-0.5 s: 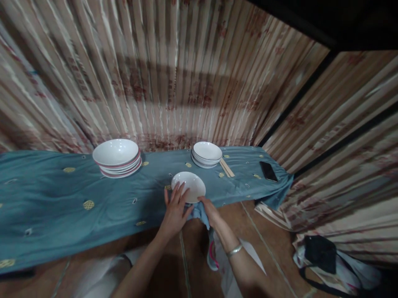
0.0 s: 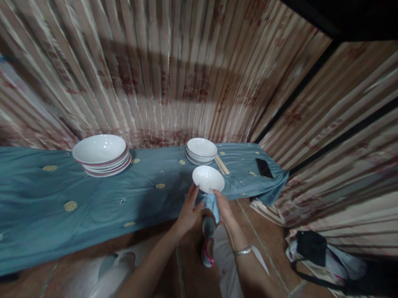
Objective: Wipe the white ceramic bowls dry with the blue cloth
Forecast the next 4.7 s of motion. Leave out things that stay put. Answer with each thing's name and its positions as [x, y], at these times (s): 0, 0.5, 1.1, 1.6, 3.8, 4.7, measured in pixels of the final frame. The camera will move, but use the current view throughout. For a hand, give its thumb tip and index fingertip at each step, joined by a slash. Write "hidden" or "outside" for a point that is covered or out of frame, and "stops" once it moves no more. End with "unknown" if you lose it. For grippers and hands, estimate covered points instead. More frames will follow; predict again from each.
white bowl with red flower pattern: [99, 151] [99, 151] [99, 151] [99, 151] [94, 144] [154, 194]
blue cloth: [211, 204] [214, 202] [210, 213] [189, 214] [116, 177] [175, 200]
right hand: [213, 189]/[208, 193] [216, 189]/[212, 190] [204, 191]/[199, 197] [181, 190]/[176, 199] [116, 166]/[123, 145] [176, 186]/[172, 185]

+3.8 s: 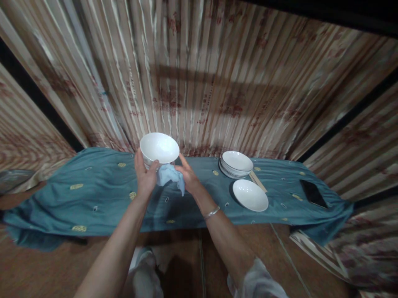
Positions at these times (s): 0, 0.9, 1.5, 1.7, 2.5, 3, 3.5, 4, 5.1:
white bowl with red flower pattern: [159, 149] [196, 196] [197, 197] stops
blue cloth: [170, 176] [214, 206] [196, 185] [190, 188] [200, 208] [203, 198] [202, 187] [194, 188] [197, 203]
left hand: [158, 161]/[141, 147] [190, 204]/[181, 189] [192, 203]/[184, 188] [192, 202]/[183, 187] [194, 205]/[184, 189] stops
right hand: [173, 167]/[176, 151] [217, 193]/[211, 191] [195, 192]/[192, 180] [190, 192]/[186, 181] [203, 208]/[194, 212] [206, 203]/[201, 205] [202, 199]/[199, 187] [194, 197]/[191, 184] [199, 202]/[193, 204]

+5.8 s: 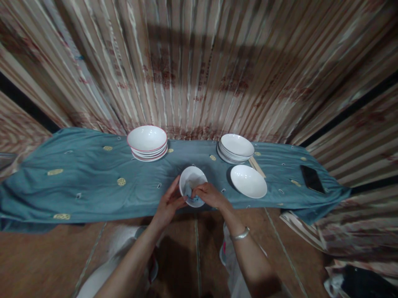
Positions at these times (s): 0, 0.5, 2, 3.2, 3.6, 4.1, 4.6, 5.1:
blue cloth: [192, 194] [192, 182] [192, 194] [194, 173] [192, 171] [189, 169] [180, 170] [174, 186]
right hand: [195, 192]/[191, 199] [196, 189]/[189, 188] [187, 190]/[186, 197] [193, 184]/[189, 176] [190, 181]/[188, 169] [189, 180]/[185, 168] [183, 182]/[175, 176] [181, 189]/[174, 195]

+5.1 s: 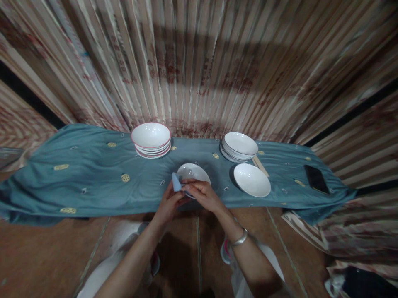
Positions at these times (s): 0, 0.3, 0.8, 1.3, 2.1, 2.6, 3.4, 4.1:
blue cloth: [177, 183] [182, 187] [192, 194] [199, 184] [204, 173] [197, 170] [205, 172] [208, 170]
left hand: [186, 191]/[181, 177] [182, 187]/[179, 173] [184, 184]/[177, 173] [185, 185]/[177, 172] [188, 187]/[183, 173] [190, 188]/[185, 173] [178, 185]/[176, 174] [186, 194]/[182, 178]
right hand: [185, 186]/[178, 192] [192, 188]/[187, 198] [200, 190]/[198, 203] [208, 183]/[205, 193] [209, 176]/[206, 171] [201, 176]/[197, 166] [214, 173]/[208, 167] [217, 171]/[212, 166]

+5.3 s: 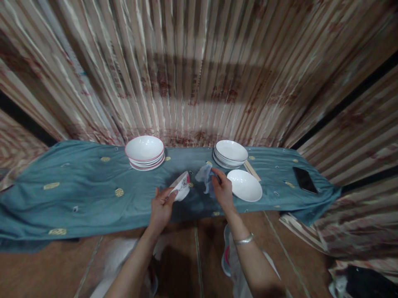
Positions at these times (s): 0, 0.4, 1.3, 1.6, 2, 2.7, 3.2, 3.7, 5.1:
blue cloth: [205, 175] [196, 185] [174, 175] [183, 168] [196, 195] [195, 199] [187, 206] [183, 204] [183, 180]
left hand: [177, 192]/[180, 192] [176, 187]/[178, 188] [171, 188]/[173, 187] [173, 187]/[174, 186] [173, 186]/[173, 186] [171, 186]/[176, 183] [168, 188]/[172, 182] [164, 188]/[166, 180] [171, 186]/[174, 183]
right hand: [214, 177]/[210, 169] [202, 181]/[195, 171] [169, 189]/[165, 178] [182, 176]/[175, 169] [195, 174]/[190, 172] [198, 178]/[192, 175] [194, 186]/[192, 178] [183, 200]/[189, 184] [182, 188]/[179, 176]

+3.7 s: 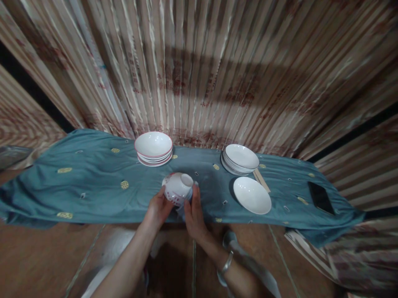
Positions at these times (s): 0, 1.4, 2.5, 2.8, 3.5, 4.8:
white bowl with red flower pattern: [178, 189] [181, 186] [179, 187] [179, 187] [179, 187] [186, 186]
blue cloth: [185, 205] [189, 181] [189, 201] [194, 193] [191, 200] [189, 181]
left hand: [168, 186]/[171, 178] [175, 185]/[179, 183] [170, 183]/[173, 175] [170, 183]/[175, 177] [172, 184]/[176, 179] [180, 188]/[182, 185]
right hand: [186, 201]/[194, 186] [186, 189]/[185, 176] [195, 191]/[194, 182] [197, 188]/[198, 176] [195, 194]/[189, 184] [185, 199]/[178, 184]

